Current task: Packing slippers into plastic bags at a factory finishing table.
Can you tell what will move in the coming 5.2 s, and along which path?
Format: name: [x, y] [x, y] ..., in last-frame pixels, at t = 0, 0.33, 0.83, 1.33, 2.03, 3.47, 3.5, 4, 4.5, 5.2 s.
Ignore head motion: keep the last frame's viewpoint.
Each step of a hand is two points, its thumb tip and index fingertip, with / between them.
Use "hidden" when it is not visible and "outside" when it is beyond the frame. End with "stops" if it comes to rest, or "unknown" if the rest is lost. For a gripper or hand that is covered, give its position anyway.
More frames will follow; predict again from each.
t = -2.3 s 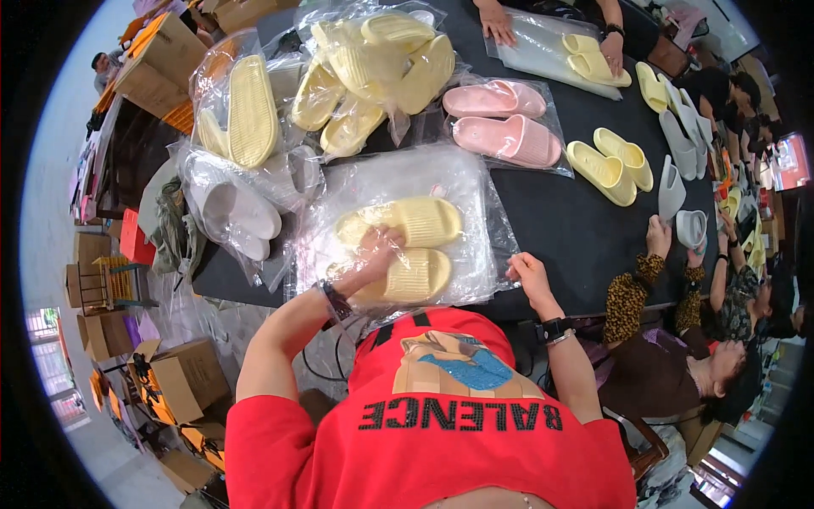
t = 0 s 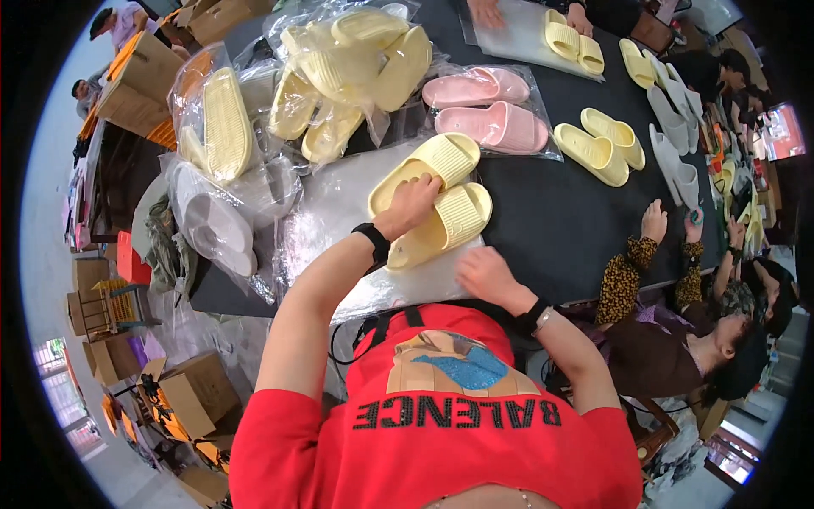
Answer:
pair of yellow slippers: [430, 201] [407, 198] [414, 199] [421, 218] [370, 260] [430, 220] [436, 218] [553, 175] [601, 173] [601, 173]
pair of pink slippers: [486, 109] [486, 109] [486, 109] [486, 109] [486, 109] [486, 109] [486, 109] [486, 109] [486, 109] [508, 102]
clear plastic bag: [491, 112] [491, 112] [491, 112] [491, 112] [491, 112] [491, 112] [491, 112] [491, 112] [491, 112] [516, 105]
left hand: [427, 203]/[434, 189] [401, 205]/[407, 189] [417, 207]/[414, 198] [423, 220]/[425, 209] [366, 265]/[366, 256] [426, 228]/[436, 220] [429, 227]/[439, 219] [415, 213]/[420, 200] [421, 215]/[426, 202] [486, 70]/[482, 74]
right hand: [472, 268]/[475, 261] [449, 298]/[434, 281] [450, 300]/[435, 281] [449, 302]/[434, 282] [453, 289]/[446, 253] [480, 250]/[487, 200] [484, 248]/[491, 199] [585, 213]/[593, 199] [561, 209]/[581, 201] [543, 218]/[539, 213]

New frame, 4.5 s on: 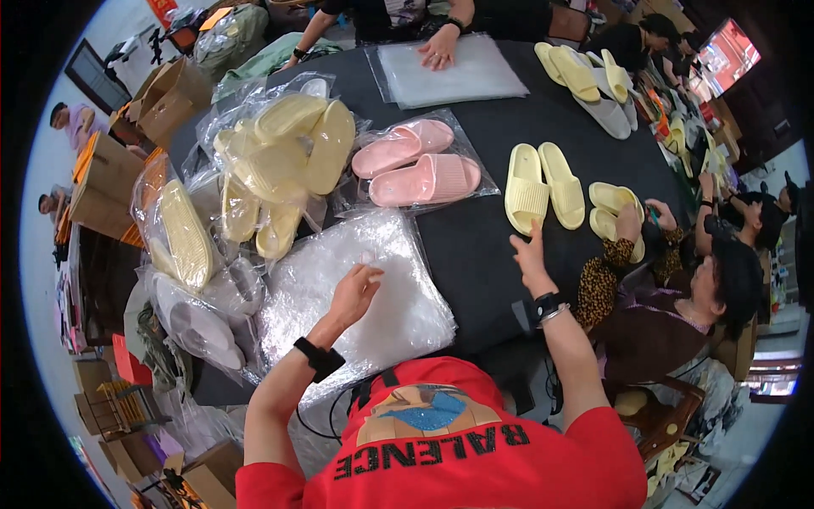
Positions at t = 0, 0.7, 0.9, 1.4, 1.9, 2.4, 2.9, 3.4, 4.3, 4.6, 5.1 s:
pair of pink slippers: [417, 163] [432, 153] [461, 138] [416, 295] [419, 279] [411, 291] [376, 296] [367, 303] [375, 300] [345, 307] [236, 379]
clear plastic bag: [421, 163] [439, 155] [470, 138] [418, 293] [415, 280] [404, 292] [385, 295] [364, 305] [384, 297] [358, 300] [351, 296]
left hand: [377, 284]/[380, 271] [402, 131]/[400, 134] [427, 102]/[428, 107] [326, 310]/[354, 323] [385, 300]/[390, 282] [414, 302]/[421, 285] [369, 291]/[372, 285] [340, 348]/[358, 336] [378, 306]/[376, 283] [342, 317]/[345, 296] [230, 381]/[219, 366]
right hand: [512, 238]/[532, 222] [496, 253]/[493, 248] [511, 221]/[500, 218] [474, 285]/[469, 280] [479, 268]/[477, 263] [462, 268]/[457, 264] [466, 280]/[462, 283] [418, 328]/[410, 279] [470, 291]/[474, 274] [454, 277]/[448, 262] [441, 271]/[439, 264]

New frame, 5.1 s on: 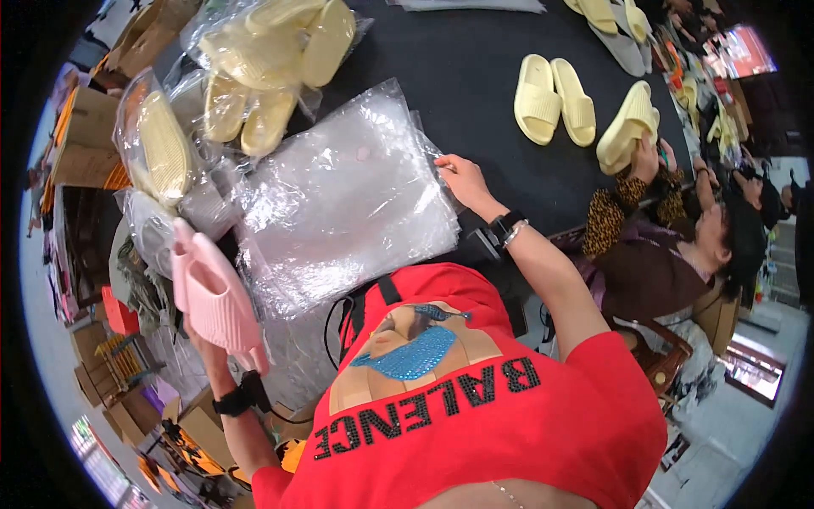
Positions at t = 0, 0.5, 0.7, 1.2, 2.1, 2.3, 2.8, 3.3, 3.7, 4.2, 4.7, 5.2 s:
pair of pink slippers: [216, 299] [366, 161] [370, 191] [313, 189] [349, 224] [309, 238] [302, 207] [343, 228] [317, 236] [374, 168] [333, 185] [318, 222]
left hand: [210, 303]/[199, 287] [352, 162]/[355, 137] [366, 192]/[371, 176] [314, 190]/[319, 170] [358, 225]/[360, 211] [316, 240]/[314, 218] [299, 207]/[303, 194] [349, 236]/[350, 217] [313, 241]/[315, 224] [380, 169]/[386, 156] [329, 198]/[333, 181] [299, 234]/[302, 220]
right hand: [443, 171]/[441, 164] [426, 190]/[419, 180] [441, 210]/[435, 201] [443, 204]/[435, 197] [443, 198]/[441, 193] [445, 202]/[444, 199] [447, 205]/[443, 199] [442, 216]/[437, 211] [407, 232]/[396, 196] [414, 251]/[407, 219] [424, 241]/[412, 209] [419, 211]/[411, 191]

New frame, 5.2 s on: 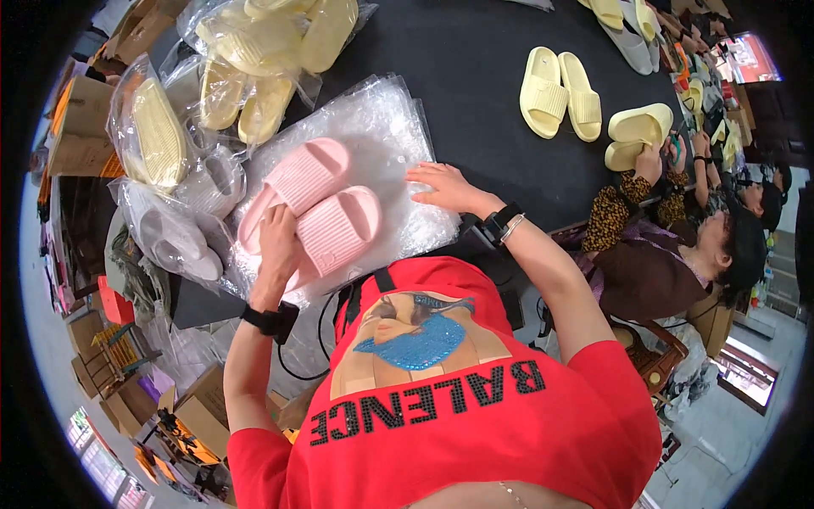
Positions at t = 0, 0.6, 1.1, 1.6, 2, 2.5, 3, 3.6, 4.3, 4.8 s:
pair of pink slippers: [312, 213] [313, 206] [284, 223] [306, 181] [300, 190] [410, 181] [584, 71] [602, 85] stops
bagged pair of grey slippers: [172, 234] [172, 234] [172, 234] [172, 234] [172, 234] [172, 234] [172, 234] [172, 234] [168, 243] [113, 234]
left hand: [293, 225]/[296, 210] [315, 213]/[314, 197] [286, 232]/[282, 223] [329, 178]/[327, 162] [303, 202]/[302, 189] [369, 196]/[375, 186] [329, 209]/[332, 199] [233, 224]/[220, 209] [198, 224]/[169, 222] [95, 258]/[87, 239]
right hand: [416, 201]/[408, 180] [417, 229]/[410, 190] [409, 232]/[393, 201] [411, 247]/[392, 216] [403, 206]/[396, 172] [438, 182]/[429, 158] [590, 109]/[599, 106] [410, 212]/[397, 173] [402, 225]/[387, 186] [391, 186]/[385, 140]

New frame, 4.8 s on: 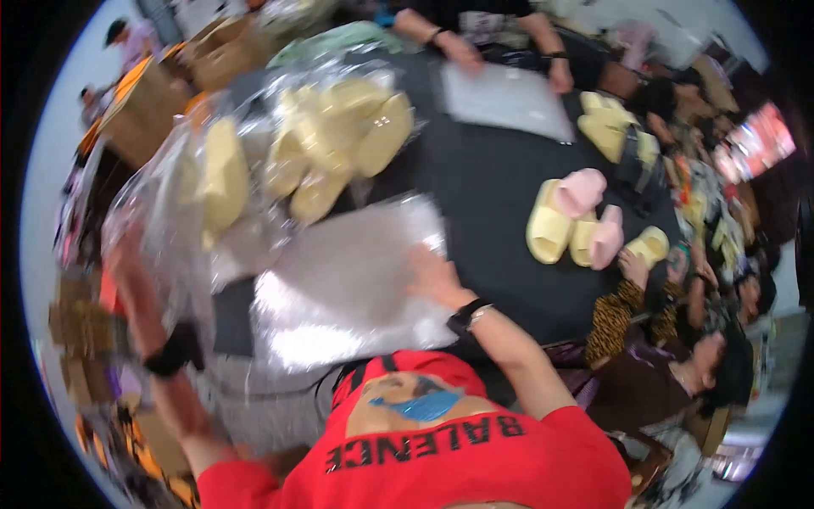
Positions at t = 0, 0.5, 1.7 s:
bagged pair of grey slippers: [159, 235] [408, 246] [391, 258]
left hand: [137, 244]/[135, 223] [318, 283]/[329, 278] [328, 279]/[326, 268]
right hand: [408, 290]/[410, 250] [462, 242]/[439, 238] [457, 256]/[455, 249]

